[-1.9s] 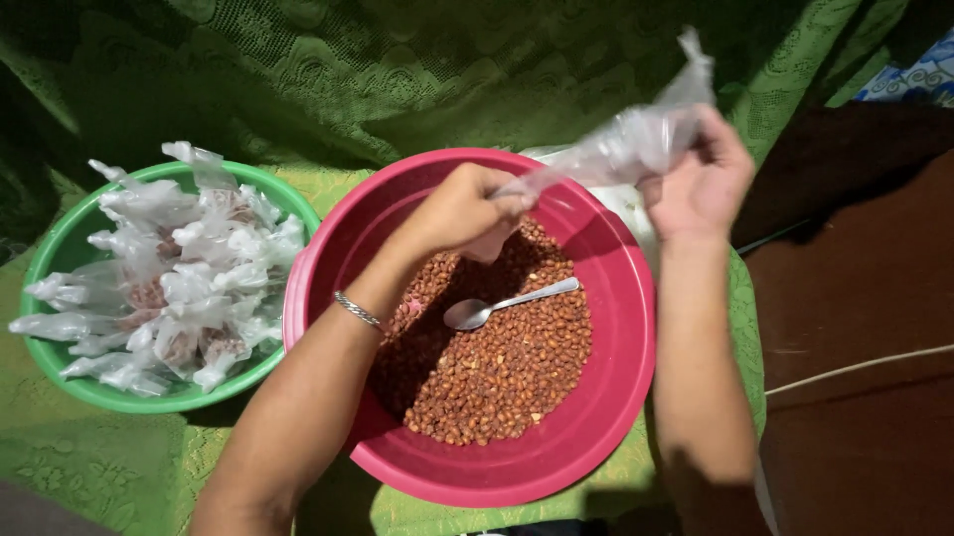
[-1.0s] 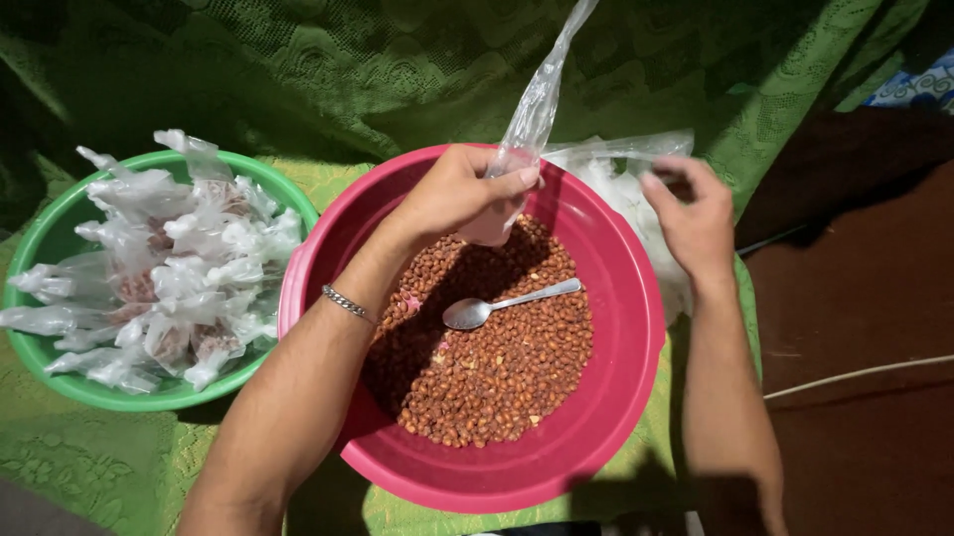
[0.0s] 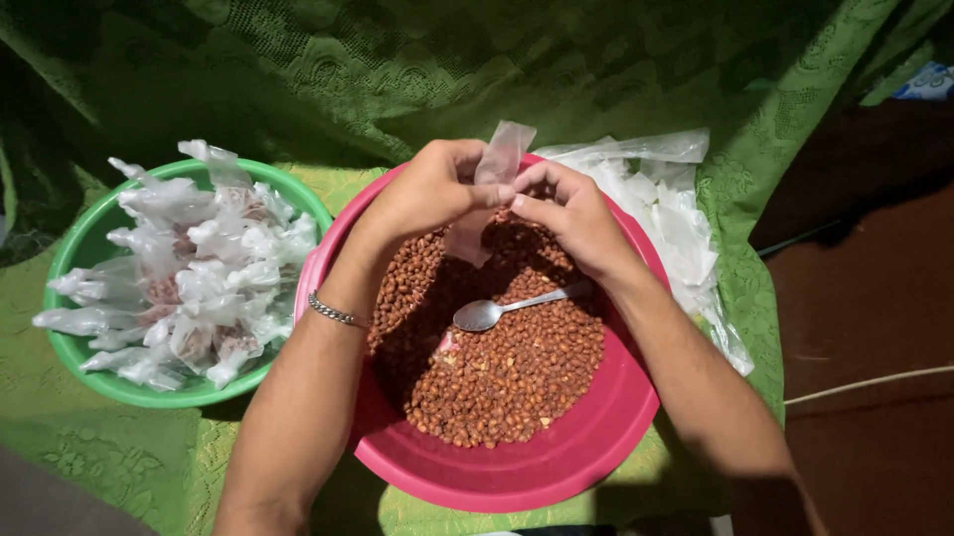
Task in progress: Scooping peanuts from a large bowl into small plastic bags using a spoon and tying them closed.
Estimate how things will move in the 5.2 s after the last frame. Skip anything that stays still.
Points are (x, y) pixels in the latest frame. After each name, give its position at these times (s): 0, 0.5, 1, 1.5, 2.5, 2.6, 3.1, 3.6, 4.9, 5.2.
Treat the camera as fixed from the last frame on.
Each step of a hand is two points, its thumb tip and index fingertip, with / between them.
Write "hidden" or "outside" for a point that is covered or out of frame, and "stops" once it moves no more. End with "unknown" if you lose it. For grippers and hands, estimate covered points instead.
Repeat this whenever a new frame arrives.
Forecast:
metal spoon: (516, 305) (512, 306) (502, 305) (487, 345) (500, 341) (507, 334) (623, 286) (627, 291) (640, 191) (639, 175)
small clear plastic bag: (490, 186) (458, 147) (493, 172) (493, 176) (498, 212) (498, 213) (526, 270) (528, 286) (543, 217) (542, 212)
left hand: (516, 202)/(511, 183) (469, 122)/(463, 112) (503, 151)/(498, 140) (503, 140)/(499, 136) (521, 189)/(510, 185) (520, 195)/(508, 190) (530, 258)/(524, 264) (538, 270)/(528, 274) (553, 197)/(544, 201) (553, 191)/(544, 192)
right hand: (508, 201)/(509, 183) (520, 300)/(525, 297) (531, 289)/(532, 301) (504, 326)/(511, 329) (523, 328)/(530, 326) (529, 325)/(537, 322) (652, 290)/(658, 296) (651, 292)/(662, 300) (674, 187)/(701, 176) (677, 177)/(692, 164)

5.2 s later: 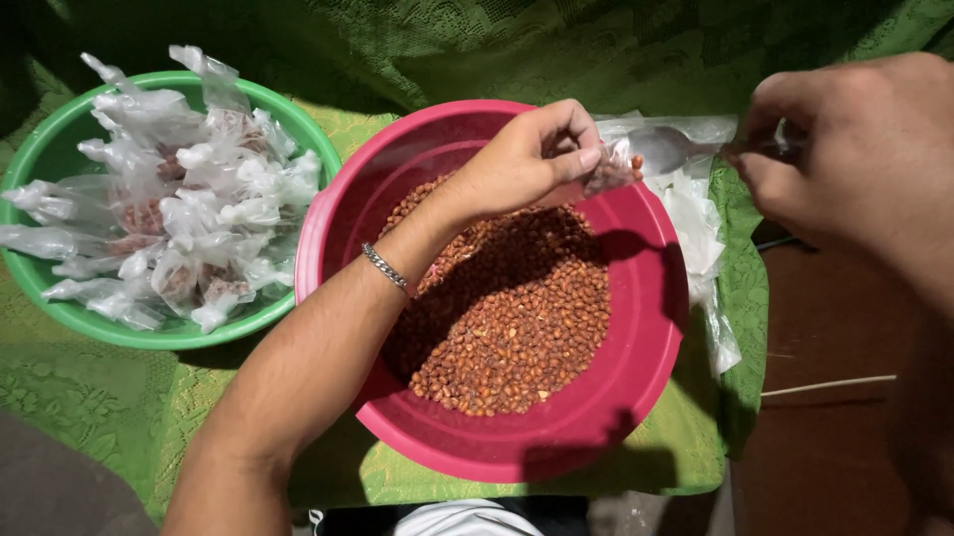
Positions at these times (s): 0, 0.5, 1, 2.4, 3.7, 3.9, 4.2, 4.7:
metal spoon: (707, 149) (762, 90) (565, 289) (518, 299) stops
small clear plastic bag: (584, 179) (565, 147) (565, 132) (585, 127) (536, 122) (534, 117) (544, 152) (554, 154)
left hand: (599, 157)/(591, 157) (589, 116)/(582, 111) (579, 98)/(572, 93) (599, 143)/(599, 163) (524, 102)/(524, 138) (520, 104)/(516, 139) (549, 167)/(528, 188) (566, 131)/(573, 91)
right hand: (734, 157)/(751, 146) (782, 94)/(821, 111) (582, 285)/(598, 291) (677, 59)/(667, 76) (534, 131)/(535, 152) (558, 123)/(551, 146) (548, 119)/(543, 142) (560, 122)/(548, 136)

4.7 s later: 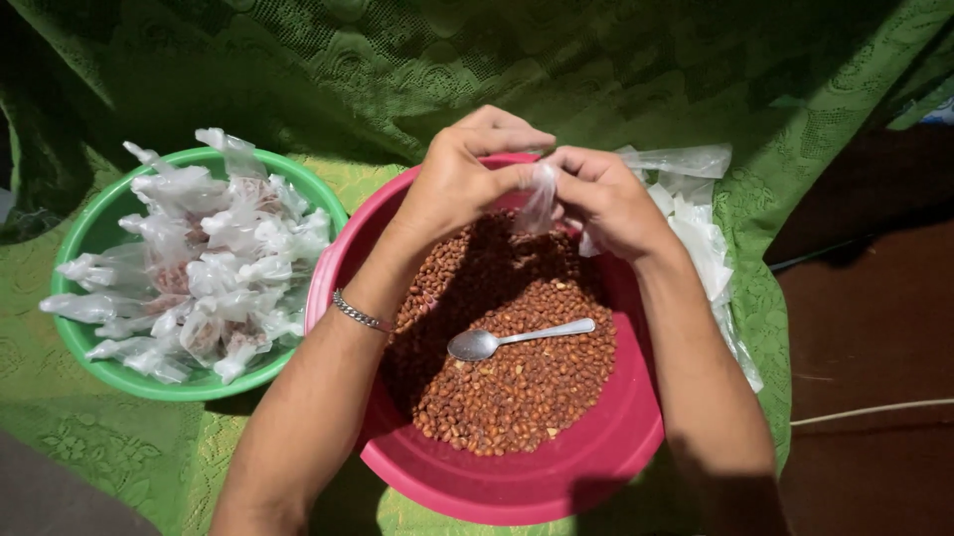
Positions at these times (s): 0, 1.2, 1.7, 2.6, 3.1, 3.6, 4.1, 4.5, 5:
small clear plastic bag: (538, 198) (513, 157) (525, 149) (534, 192) (549, 196) (539, 192) (502, 158) (212, 181) (196, 225)
left hand: (548, 176)/(551, 141) (524, 181)/(521, 179) (517, 156)/(510, 154) (538, 169)/(538, 167) (536, 179)/(550, 155) (522, 144)/(526, 144) (484, 135)/(490, 129) (201, 166)/(184, 154) (196, 264)/(190, 248)
right hand: (542, 169)/(533, 181) (512, 176)/(515, 202) (501, 200)/(515, 213) (529, 174)/(534, 180) (550, 171)/(550, 174) (535, 202)/(533, 191) (521, 202)/(518, 177) (525, 183)/(526, 170) (520, 188)/(521, 178)

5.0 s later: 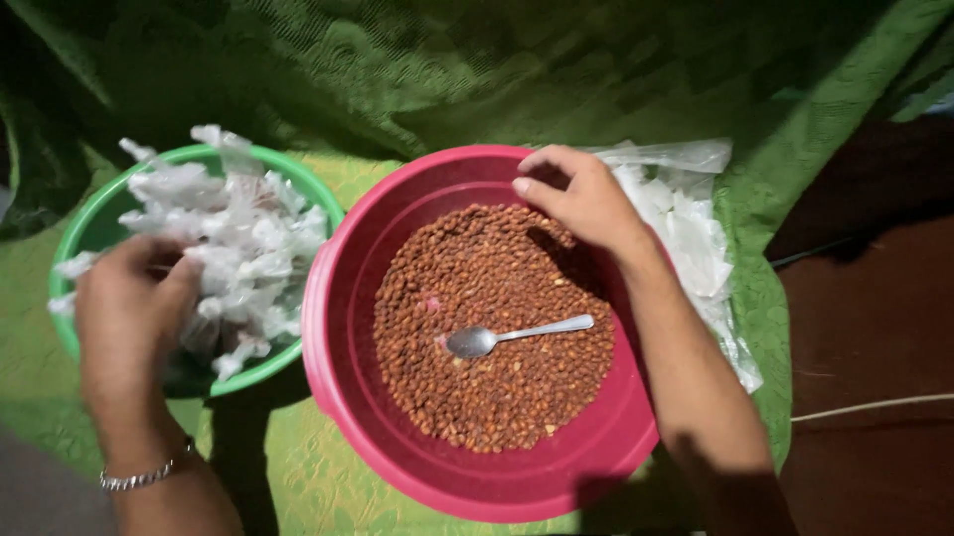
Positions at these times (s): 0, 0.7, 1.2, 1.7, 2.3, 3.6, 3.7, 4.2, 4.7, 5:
small clear plastic bag: (191, 233) (172, 289) stops
small clear plastic bag: hidden hidden hidden hidden (701, 217) (518, 196) (517, 198) (500, 217) (501, 239) (491, 231)
left hand: (194, 265)/(188, 249) (597, 193)/(631, 133) (534, 183)/(544, 147) (539, 189)/(547, 161) (528, 182)/(535, 156) (532, 151)/(541, 153) (540, 159)/(545, 155) (536, 157)/(535, 150) (531, 181)/(516, 163) (538, 194)/(531, 157)
right hand: (518, 186)/(518, 175) (538, 186)/(530, 163) (682, 124)/(678, 111) (721, 229)/(729, 230) (698, 210)/(701, 204) (485, 290)/(463, 272) (482, 291)/(462, 276) (474, 323)/(451, 305) (550, 184)/(578, 142) (542, 183)/(547, 197)

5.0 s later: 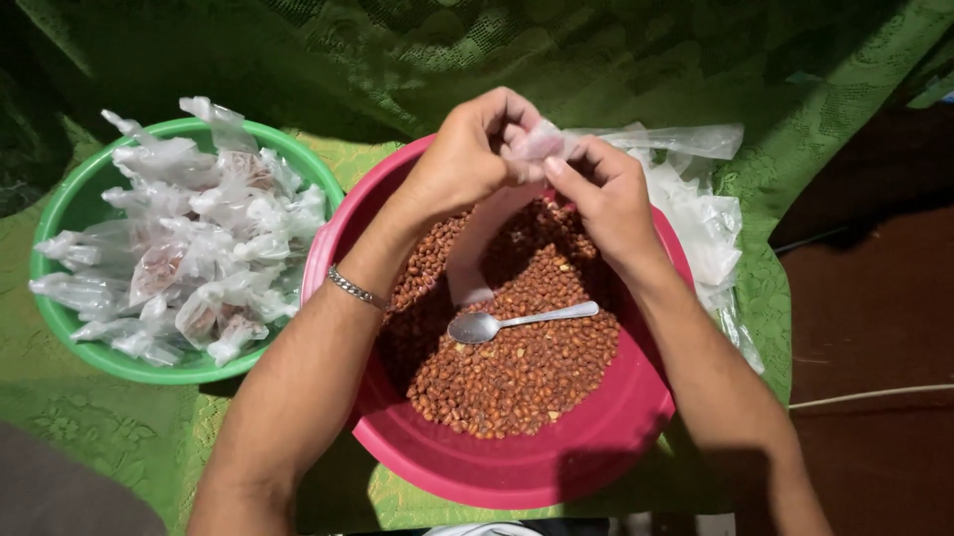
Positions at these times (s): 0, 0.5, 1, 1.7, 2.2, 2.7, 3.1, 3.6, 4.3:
metal spoon: (516, 320) (516, 320) (516, 320) (518, 325) (507, 314) (478, 356) (483, 350) (586, 283) (642, 248)
small clear plastic bag: (493, 213) (492, 206) (480, 208) (452, 212) (447, 212) (446, 219) (443, 221) (437, 234) (502, 234)
left hand: (543, 174)/(537, 134) (538, 149)/(538, 138) (535, 155)/(530, 147) (530, 151)/(523, 142) (522, 143)/(517, 143) (530, 153)/(520, 156) (531, 154)/(525, 156) (547, 188)/(539, 189) (563, 234)/(556, 230)
right hand: (548, 162)/(553, 177) (552, 158)/(555, 163) (532, 183)/(538, 176) (536, 330)/(540, 322) (527, 293)/(537, 306) (488, 337)/(500, 342) (499, 339)/(508, 338) (623, 277)/(622, 286) (674, 248)/(683, 256)

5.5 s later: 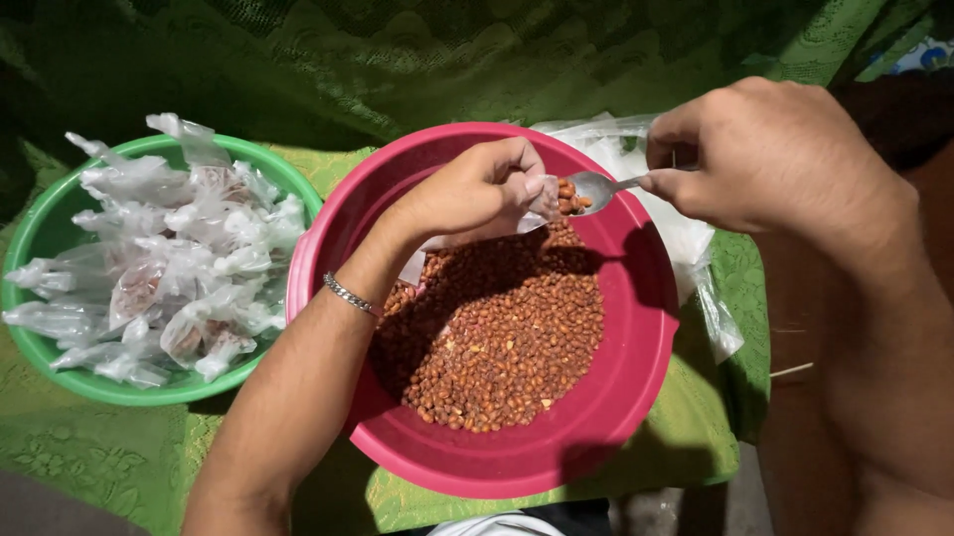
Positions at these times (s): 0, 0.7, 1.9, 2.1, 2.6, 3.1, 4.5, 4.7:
metal spoon: (625, 185) (635, 139) (580, 113) (622, 119) (614, 113) (549, 299) (676, 181) (672, 170)
small clear plastic bag: (484, 228) (482, 218) (488, 188) (515, 198) (500, 176) (504, 177) (516, 200) (517, 199)
left hand: (529, 185)/(535, 190) (534, 151)/(529, 152) (524, 123)/(517, 122) (532, 131)/(530, 131) (524, 124)/(516, 123) (522, 122)/(515, 126) (554, 163)/(545, 160) (553, 161)/(545, 158)
right hand: (656, 182)/(664, 178) (676, 146)/(694, 134) (552, 156)/(564, 160) (573, 151)/(578, 149) (633, 129)/(627, 148) (549, 297)/(573, 307) (698, 180)/(719, 193) (696, 164)/(730, 180)

